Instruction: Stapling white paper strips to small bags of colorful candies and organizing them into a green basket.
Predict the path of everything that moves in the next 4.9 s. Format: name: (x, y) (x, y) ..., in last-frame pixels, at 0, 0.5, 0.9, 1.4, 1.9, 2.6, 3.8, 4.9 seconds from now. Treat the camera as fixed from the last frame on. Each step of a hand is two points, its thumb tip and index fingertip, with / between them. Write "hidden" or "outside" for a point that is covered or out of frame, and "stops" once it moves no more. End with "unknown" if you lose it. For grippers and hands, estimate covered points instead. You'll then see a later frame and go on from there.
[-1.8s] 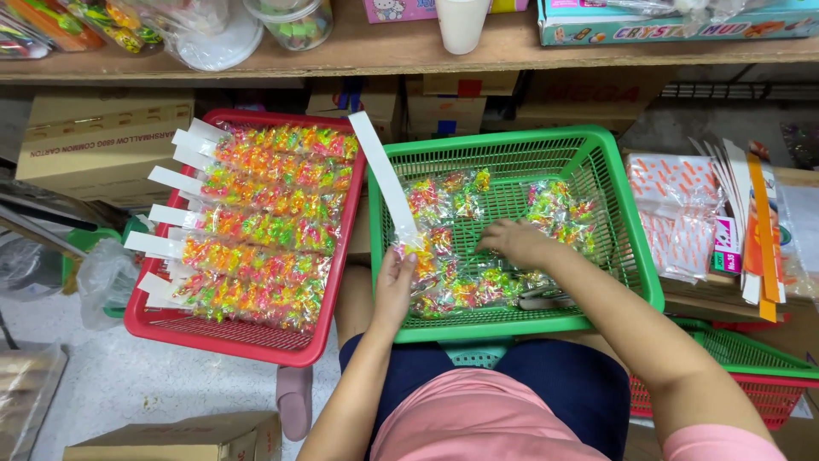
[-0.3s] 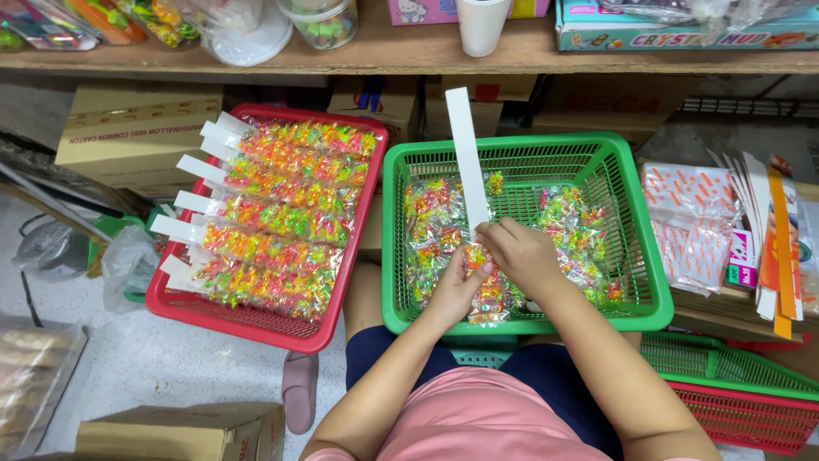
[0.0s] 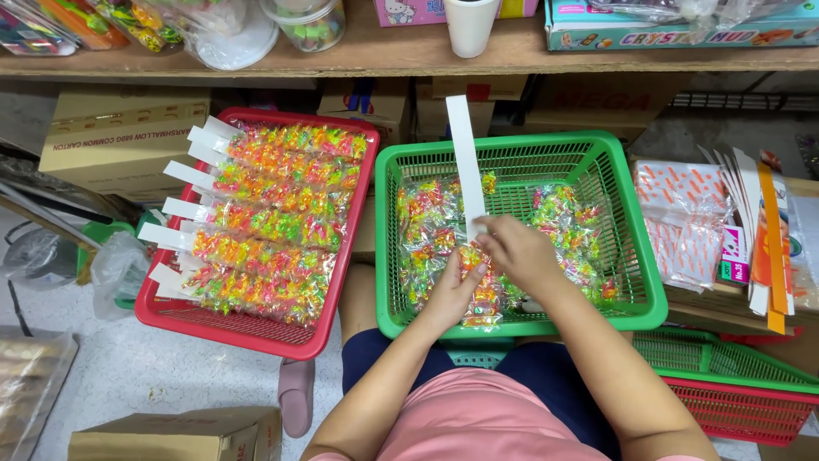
white paper strip with candy bags: (473, 210) (463, 203) (463, 197) (472, 195) (492, 198) (389, 201) (448, 216) (455, 221)
grey stapler: hidden (551, 304) (572, 238) (538, 194) (509, 199) (533, 274) (536, 308) (536, 308)
small bag of orange and red candies: (472, 259) (469, 257) (468, 257) (475, 261) (478, 265) (405, 245) (456, 259) hidden
small bag of green and yellow candies: hidden hidden hidden hidden hidden hidden (488, 246) (457, 255)
left hand: (474, 268)/(466, 243) (474, 262)/(457, 247) (467, 267)/(460, 249) (474, 270)/(468, 253) (489, 274)/(477, 258) (414, 249)/(407, 232) (430, 247)/(438, 242) (461, 260)/(452, 238)
right hand: (477, 236)/(477, 222) (553, 304)/(552, 296) (578, 230)/(558, 224) (547, 181)/(536, 170) (503, 191)/(495, 186) (536, 289)/(537, 267) (491, 214)/(487, 218) (486, 216)/(475, 217)

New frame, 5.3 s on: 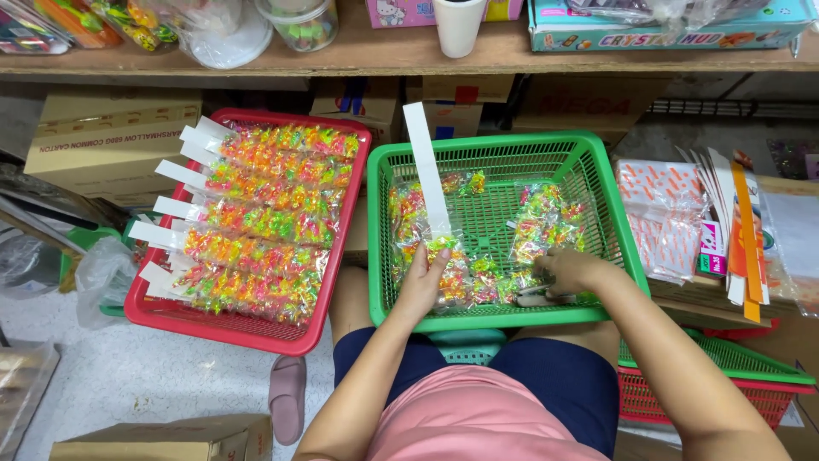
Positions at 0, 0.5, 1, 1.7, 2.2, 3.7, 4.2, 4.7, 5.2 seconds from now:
white paper strip with candy bags: (436, 213) (432, 213) (444, 202) (460, 207) (471, 209) (430, 219) (443, 211) stops
grey stapler: (543, 296) (546, 252) (519, 196) (480, 190) (487, 194) (515, 277) stops
small bag of green and yellow candies: (442, 247) (440, 251) (454, 255) (458, 253) (466, 256) (438, 254) hidden hidden hidden
small bag of pink and orange candies: hidden hidden hidden hidden hidden (478, 252) (449, 239) (456, 243) (455, 244)
left hand: (441, 253)/(428, 239) (439, 257)/(426, 240) (456, 260)/(443, 244) (470, 256)/(457, 247) (474, 259)/(463, 248) (425, 244)/(414, 240) (444, 244)/(432, 227) (454, 253)/(447, 235) (444, 244)/(439, 231)
right hand: (549, 295)/(540, 275) (550, 244)/(539, 242) (529, 188)/(513, 177) (471, 179)/(467, 170) (487, 177)/(471, 188) (496, 236)/(497, 228) (477, 262)/(464, 278) (467, 229)/(474, 226) (464, 224)/(469, 221)

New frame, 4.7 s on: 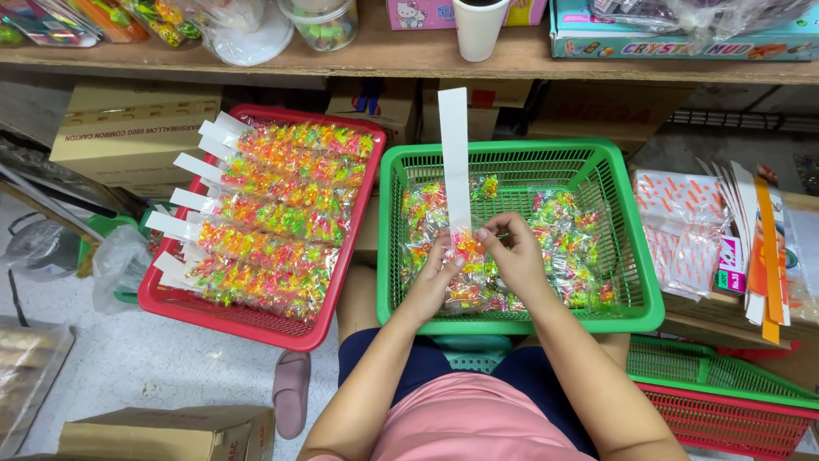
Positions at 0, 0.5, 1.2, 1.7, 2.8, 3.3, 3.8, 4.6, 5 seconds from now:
white paper strip with candy bags: (459, 209) (458, 209) (448, 211) (449, 208) (490, 215) (504, 218) (389, 192) (419, 214) (415, 213)
grey stapler: (524, 282) (524, 282) (524, 282) (519, 283) (512, 201) (521, 199) (524, 256) (528, 266) (528, 266)
small bag of pink and orange candies: (466, 246) (464, 247) (450, 241) (452, 236) (476, 252) (487, 260) (399, 212) (416, 209) (411, 209)
left hand: (463, 256)/(457, 238) (453, 246)/(449, 233) (451, 251)/(437, 233) (459, 247)/(443, 233) (490, 264)/(475, 244) (497, 271)/(481, 249) (395, 213)/(396, 209) (382, 230)/(426, 208) (437, 270)/(420, 211)
right hand: (477, 232)/(485, 230) (475, 227)/(479, 225) (503, 226)/(506, 225) (518, 304)/(514, 267) (514, 187)/(529, 167) (535, 186)/(522, 185) (517, 269)/(523, 247) (458, 301)/(457, 267) (451, 302)/(455, 268)

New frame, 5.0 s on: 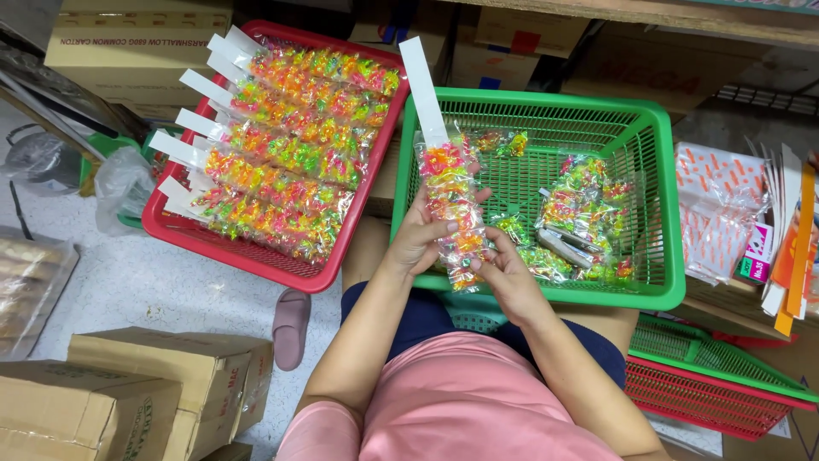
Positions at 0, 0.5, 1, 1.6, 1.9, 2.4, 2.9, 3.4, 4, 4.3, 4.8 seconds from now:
white paper strip with candy bags: (444, 164) (431, 170) (427, 185) (422, 194) (422, 194) (426, 192) (427, 188) (429, 188) (431, 184) (435, 184) (439, 187)
grey stapler: (567, 246) (567, 246) (567, 246) (567, 246) (567, 246) (567, 246) (567, 246) (567, 246) (557, 238) (561, 159) (483, 100)
small bag of pink and orange candies: (442, 159) (432, 176) (431, 195) (424, 205) (424, 204) hidden hidden hidden hidden hidden hidden
small bag of yellow and green candies: (516, 143) (516, 143) (516, 143) (510, 144) (507, 144) (423, 172) (417, 180) (423, 188) (428, 190) (431, 191) (437, 194)
left hand: (462, 228)/(450, 163) (416, 160)/(423, 155) (422, 190)/(422, 164) (413, 200)/(413, 174) (411, 201)/(409, 174) (397, 184)/(409, 171) (424, 184)/(421, 162) (438, 198)/(424, 168) (443, 199)/(426, 167) (444, 201)/(431, 171) (448, 205)/(434, 176)
right hand: (469, 263)/(477, 229) (469, 265)/(470, 236) (448, 283)/(452, 264) (498, 152)/(503, 136) (502, 152)/(506, 143) (435, 159)/(436, 154) (425, 166)/(427, 162) (455, 165)/(456, 150) (554, 252)/(562, 230) (594, 145)/(550, 147) (494, 89)/(492, 87)

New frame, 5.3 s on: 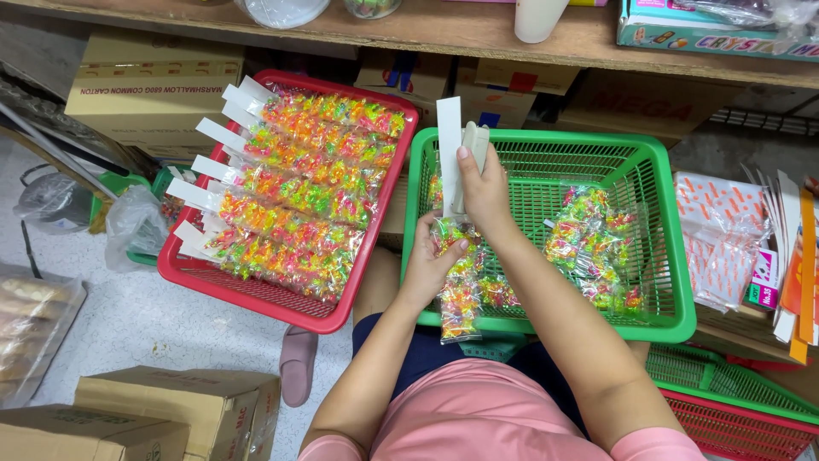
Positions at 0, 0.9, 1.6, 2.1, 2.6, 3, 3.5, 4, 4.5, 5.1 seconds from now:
white paper strip with candy bags: (453, 222) (421, 226) (420, 220) (422, 217) (426, 220) (433, 227) (439, 221) stops
grey stapler: (471, 160) (578, 290) hidden hidden (608, 320) (608, 320) (608, 320) (608, 320) (570, 255) (464, 155)
small bag of yellow and green candies: (448, 232) (421, 232) (421, 230) (426, 229) (431, 234) hidden hidden hidden hidden hidden
small bag of red and orange candies: hidden (470, 230) (470, 230) (466, 240) (508, 236) (438, 227) stops
left hand: (460, 240)/(440, 210) (432, 236)/(415, 212) (430, 236)/(415, 211) (410, 225)/(408, 208) (419, 226)/(416, 208) (416, 222)/(417, 205) (446, 229)/(438, 202) (436, 229)/(430, 206) (434, 230)/(429, 211) (446, 229)/(441, 212)
right hand: (456, 148)/(462, 144) (551, 293)/(550, 259) (462, 233)/(478, 225) (469, 258)/(458, 242) (501, 230)/(508, 226) (443, 197)/(441, 191) (442, 199)/(442, 192) (564, 243)/(569, 233) (549, 249)/(551, 237) (459, 130)/(489, 119)

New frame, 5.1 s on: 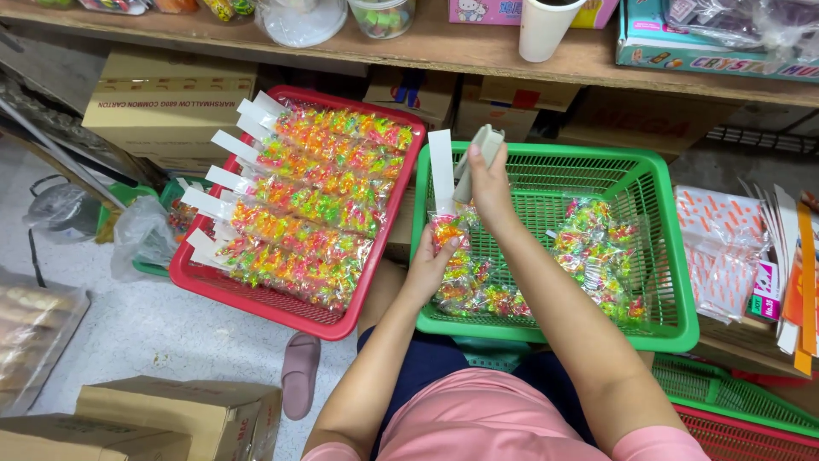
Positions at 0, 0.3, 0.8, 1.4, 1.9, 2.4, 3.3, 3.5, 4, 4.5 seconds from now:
white paper strip with candy bags: (447, 228) (448, 228) (446, 228) (461, 220) (476, 228) (484, 236) (484, 241) (483, 237) (460, 259) (457, 256)
grey stapler: (477, 163) (464, 163) (478, 173) (597, 295) (597, 295) (597, 295) (597, 295) (597, 295) (597, 295) hidden
small bag of red and orange candies: (448, 229) (448, 230) (447, 229) (461, 221) (469, 182) (477, 189) (478, 207) (477, 205) (451, 222) (452, 230)
left hand: (454, 237)/(449, 221) (458, 238)/(453, 221) (454, 234)/(450, 220) (465, 230)/(465, 215) (448, 178)/(485, 179) (458, 188)/(489, 188) (491, 268)/(482, 212) (489, 269)/(475, 212) (450, 232)/(444, 212) (460, 247)/(453, 221)
right hand: (469, 141)/(496, 132) (446, 151)/(457, 147) (479, 147)/(472, 155) (535, 252)/(530, 237) (528, 307)/(493, 279) (503, 326)/(495, 279) (502, 305)/(494, 277) (500, 305)/(493, 281) (477, 312)/(483, 309) (499, 190)/(496, 182)

